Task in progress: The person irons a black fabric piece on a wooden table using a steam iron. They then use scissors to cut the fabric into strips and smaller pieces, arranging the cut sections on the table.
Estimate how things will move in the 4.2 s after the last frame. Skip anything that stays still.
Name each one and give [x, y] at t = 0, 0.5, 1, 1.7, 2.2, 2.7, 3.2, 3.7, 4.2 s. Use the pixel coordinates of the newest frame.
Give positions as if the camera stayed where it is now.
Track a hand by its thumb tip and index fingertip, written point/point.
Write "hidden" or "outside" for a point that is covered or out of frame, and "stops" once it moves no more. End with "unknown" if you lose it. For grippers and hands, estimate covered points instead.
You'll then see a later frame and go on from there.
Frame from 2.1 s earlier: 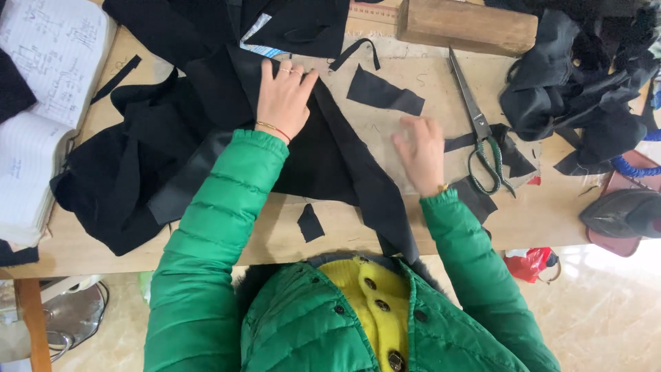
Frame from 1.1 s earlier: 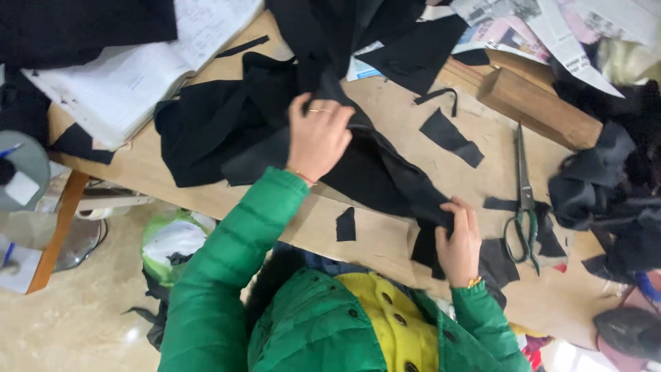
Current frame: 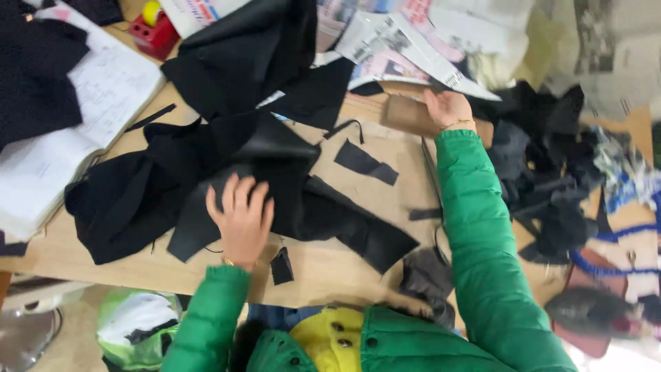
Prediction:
large black fabric garment piece: [238, 186] [231, 180] [231, 180] [231, 180] [231, 180] [231, 180] [231, 180] [231, 180] [212, 182]
brown rounded pressing pad: hidden hidden hidden hidden hidden [431, 76] [425, 75] [440, 139] [466, 236]
long black fabric strip: hidden hidden hidden hidden hidden hidden hidden [372, 134] [408, 185]
small dark gray fabric scrap: hidden hidden hidden hidden hidden hidden hidden [416, 100] [464, 186]
left hand: [268, 198]/[265, 187] [292, 241]/[292, 234] [294, 240]/[297, 235] [298, 241]/[303, 236] [300, 242]/[305, 237] [303, 241]/[308, 236] [305, 240]/[309, 234] [295, 226]/[287, 210] [280, 164]/[254, 121]
right hand: [435, 94]/[433, 99] [424, 69]/[416, 72] [442, 68]/[423, 65] [443, 53]/[431, 51] [468, 49]/[433, 40] [444, 65]/[437, 61] [446, 62]/[440, 68] [478, 151]/[471, 153] [514, 272]/[504, 254]

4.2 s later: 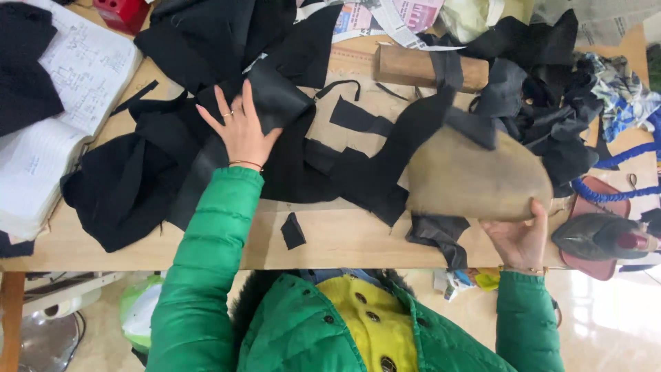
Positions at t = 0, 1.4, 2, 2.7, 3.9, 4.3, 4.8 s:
large black fabric garment piece: [212, 155] [231, 158] [237, 156] [229, 163] [296, 182] [296, 181] [274, 189]
brown rounded pressing pad: [478, 174] [564, 206] [510, 190] [385, 171] hidden [410, 185] [410, 185]
long black fabric strip: [411, 134] [407, 46] [398, 55] stops
small dark gray fabric scrap: [470, 126] [447, 67] stops
left hand: [278, 129]/[245, 83] [405, 44]/outside [355, 167]/[357, 163] [407, 224]/[388, 217] [299, 138]/[318, 116] [278, 136]/[279, 126] [208, 169]/[207, 162]
right hand: [530, 200]/[518, 186] [607, 262]/[594, 239] [548, 234]/[540, 211] [442, 221]/[460, 202] [501, 215]/[507, 223] [460, 209]/[462, 210] [466, 226]/[453, 220]

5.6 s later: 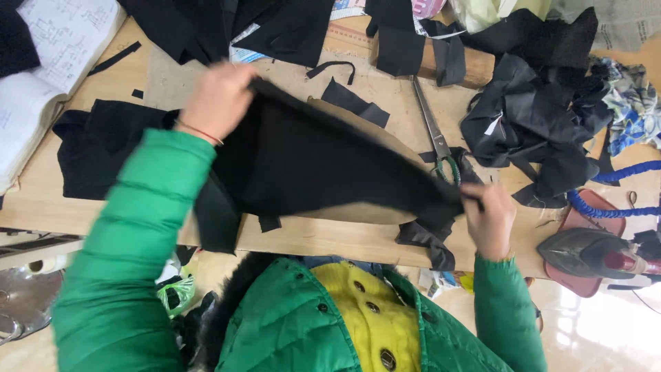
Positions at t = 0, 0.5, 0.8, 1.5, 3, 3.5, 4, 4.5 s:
large black fabric garment piece: [268, 155] [269, 127] [255, 146] [258, 154] [250, 148] [253, 141] [256, 155] [256, 159]
short dark fabric strip: [354, 103] [354, 103] [354, 103] [354, 103] [354, 103] [354, 103] [354, 103] [342, 93]
left hand: [245, 88]/[257, 77] [255, 133]/[253, 139] [289, 187]/[288, 196] [276, 151]/[272, 128] [294, 202]/[301, 182] [314, 193]/[311, 179] [338, 204]/[331, 183] [357, 221]/[340, 196]
right hand: [470, 193]/[465, 190] [486, 157]/[474, 151] [468, 169]/[459, 165] [392, 133]/[391, 132] [346, 215]/[346, 195] [342, 103]/[346, 94] [382, 92]/[384, 93] [350, 82]/[348, 84]

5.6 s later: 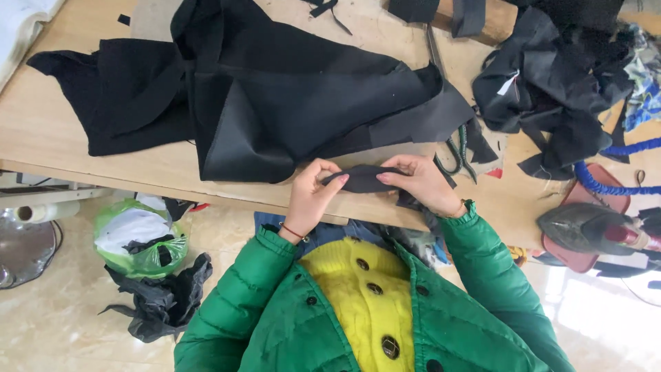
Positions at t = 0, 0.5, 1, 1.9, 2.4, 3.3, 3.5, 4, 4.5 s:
short dark fabric strip: [362, 179] [359, 184] [351, 150] [345, 144] [350, 142] [367, 136] [365, 137] [348, 139] [337, 148]
left hand: [346, 177]/[341, 170] [346, 182]/[339, 164] [337, 153]/[328, 151] [314, 145]/[319, 132] [320, 147]/[330, 144] [366, 176]/[358, 145] [365, 181]/[363, 143] [353, 181]/[339, 150] [307, 158]/[308, 144]
right hand: [379, 177]/[376, 170] [373, 184]/[373, 172] [368, 139]/[372, 134] [366, 132]/[375, 133] [365, 130]/[374, 133] [387, 135]/[386, 131] [377, 136]/[373, 128] [366, 144]/[363, 125] [366, 146]/[363, 129]

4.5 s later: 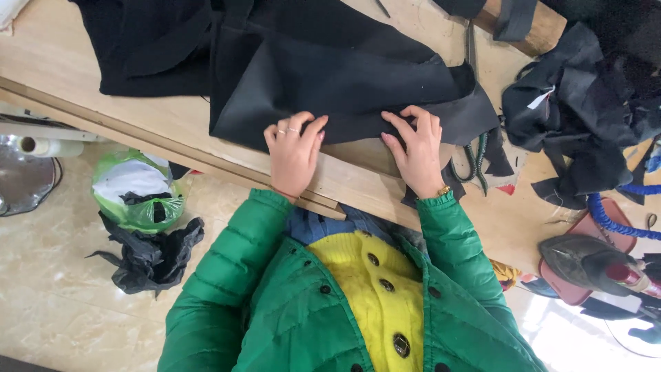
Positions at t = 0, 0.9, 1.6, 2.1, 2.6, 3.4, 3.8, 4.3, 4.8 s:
green-handled scissors: [474, 143] [476, 141] [550, 142] [527, 163] [482, 156] [463, 147] [499, 187] [577, 219] [507, 228]
short dark fabric strip: [354, 127] [350, 128] [347, 131] [348, 136] [350, 134] [349, 136] [385, 167] [436, 136] [404, 135]
left hand: [321, 133]/[325, 118] [313, 136]/[304, 119] [313, 141]/[298, 126] [320, 143]/[305, 142] [322, 140]/[313, 146] [326, 145]/[316, 148] [370, 178]/[360, 186] [442, 150]/[418, 154] [378, 150]/[363, 143]
right hand: [384, 132]/[384, 113] [476, 160]/[491, 142] [555, 184]/[593, 170] [536, 202]/[501, 164] [515, 168]/[479, 156] [475, 160]/[446, 141] [521, 206]/[490, 182] [578, 213]/[576, 248] [537, 249]/[503, 226]

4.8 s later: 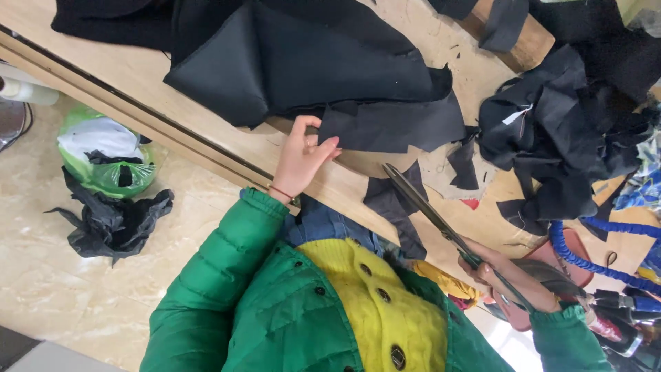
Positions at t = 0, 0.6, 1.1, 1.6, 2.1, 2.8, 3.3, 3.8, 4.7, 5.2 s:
green-handled scissors: [454, 240] [451, 211] [429, 191] [426, 184] [412, 178] [409, 182] [398, 195] [406, 207] [374, 210] [434, 217]
small dark fabric offcut: hidden hidden hidden hidden hidden hidden [319, 134] [302, 101] [301, 113] [225, 62]
left hand: [336, 138]/[323, 129] [357, 174]/[359, 160] [338, 174]/[336, 150] [334, 179]/[335, 157] [334, 179]/[337, 155] [335, 160]/[333, 140] [309, 146]/[306, 138] [298, 99]/[290, 81] [308, 130]/[305, 133] [224, 78]/[202, 32]
right hand: [478, 264]/[453, 238] [472, 226]/[451, 202] [445, 204]/[414, 180] [442, 198]/[420, 179] [433, 194]/[408, 175] [420, 194]/[399, 182] [416, 203]/[383, 195] [428, 222]/[389, 201] [405, 212]/[367, 219] [433, 219]/[429, 204]

